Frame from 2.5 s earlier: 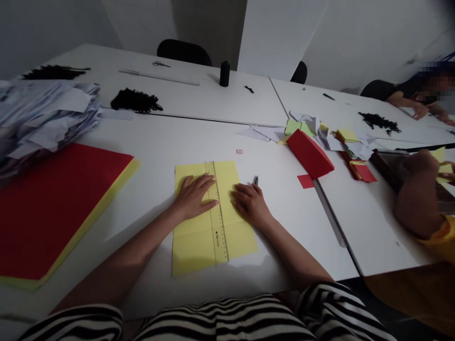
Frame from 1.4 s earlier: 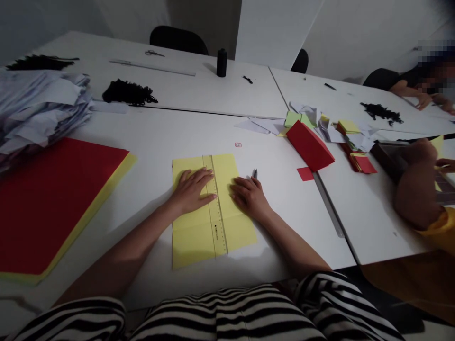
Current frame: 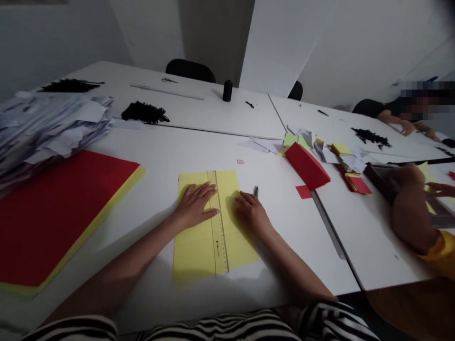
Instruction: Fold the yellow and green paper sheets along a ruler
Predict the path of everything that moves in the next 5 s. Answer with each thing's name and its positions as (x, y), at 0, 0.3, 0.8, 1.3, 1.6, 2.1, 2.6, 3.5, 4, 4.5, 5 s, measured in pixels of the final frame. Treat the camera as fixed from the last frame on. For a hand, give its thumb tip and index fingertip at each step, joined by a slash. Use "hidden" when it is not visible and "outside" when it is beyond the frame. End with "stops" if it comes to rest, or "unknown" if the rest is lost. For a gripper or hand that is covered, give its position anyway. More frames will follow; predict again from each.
yellow paper sheet: (213, 224) (212, 225) (211, 226) (211, 226) (202, 230) (203, 229) (206, 227) (203, 224) (202, 225) (202, 223) (208, 224)
clear plastic ruler: (217, 221) (216, 222) (217, 223) (216, 223) (214, 231) (216, 223) (218, 223) stops
right hand: (238, 209)/(234, 199) (238, 198)/(240, 184) (235, 204)/(227, 203) (224, 196)/(218, 181) (218, 192)/(212, 180) (220, 183)/(212, 176) (226, 206)/(218, 196) (229, 219)/(222, 215) (237, 246)/(227, 247) (243, 275)/(232, 275) (239, 251)/(230, 235)

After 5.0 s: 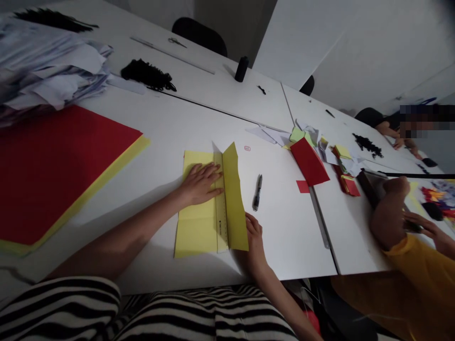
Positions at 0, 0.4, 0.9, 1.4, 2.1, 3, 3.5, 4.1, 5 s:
yellow paper sheet: (210, 204) (204, 204) (202, 204) (199, 207) (203, 207) (202, 206) (204, 205) stops
clear plastic ruler: (220, 202) (220, 202) (218, 203) (214, 208) (216, 203) (216, 209) (215, 213) hidden hidden
left hand: (221, 190)/(222, 176) (220, 188)/(222, 175) (217, 189)/(222, 176) (213, 190)/(220, 178) (214, 189)/(218, 174) (210, 187)/(215, 178) (214, 187)/(221, 173) (207, 184)/(217, 177) (206, 185)/(216, 179)
right hand: (238, 232)/(231, 216) (233, 205)/(225, 203) (229, 183)/(224, 183) (226, 165)/(221, 165) (223, 164)/(217, 158) (226, 176)/(219, 169) (231, 206)/(224, 196) (231, 207)/(224, 197) (239, 254)/(228, 243)

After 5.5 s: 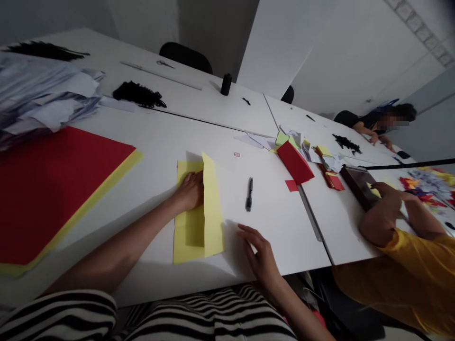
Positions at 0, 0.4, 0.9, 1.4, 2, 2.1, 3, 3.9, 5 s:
yellow paper sheet: (200, 210) (208, 209) (215, 208) (214, 209) (215, 209) (216, 209) (218, 204) (217, 205) (217, 207)
clear plastic ruler: hidden (212, 207) (198, 208) (199, 209) (190, 207) (191, 207) (202, 205) stops
left hand: (204, 193)/(211, 185) (209, 193)/(217, 185) (195, 194)/(200, 183) (196, 193)/(200, 182) (188, 192)/(192, 181) (189, 193)/(193, 182) (201, 197)/(203, 182) stops
right hand: (245, 241)/(236, 233) (239, 187)/(238, 180) (236, 190)/(232, 185) stops

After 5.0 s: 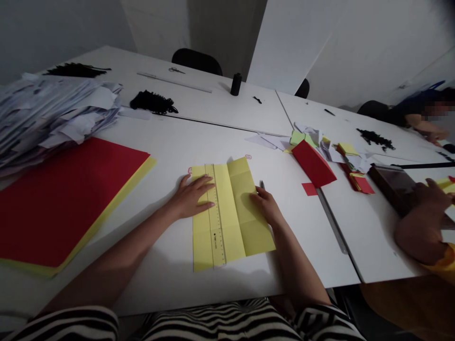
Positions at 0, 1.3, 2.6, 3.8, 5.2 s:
right hand: (251, 195)/(247, 189) (252, 195)/(248, 188) (251, 194)/(247, 188) (248, 194)/(245, 196) (252, 185)/(232, 194)

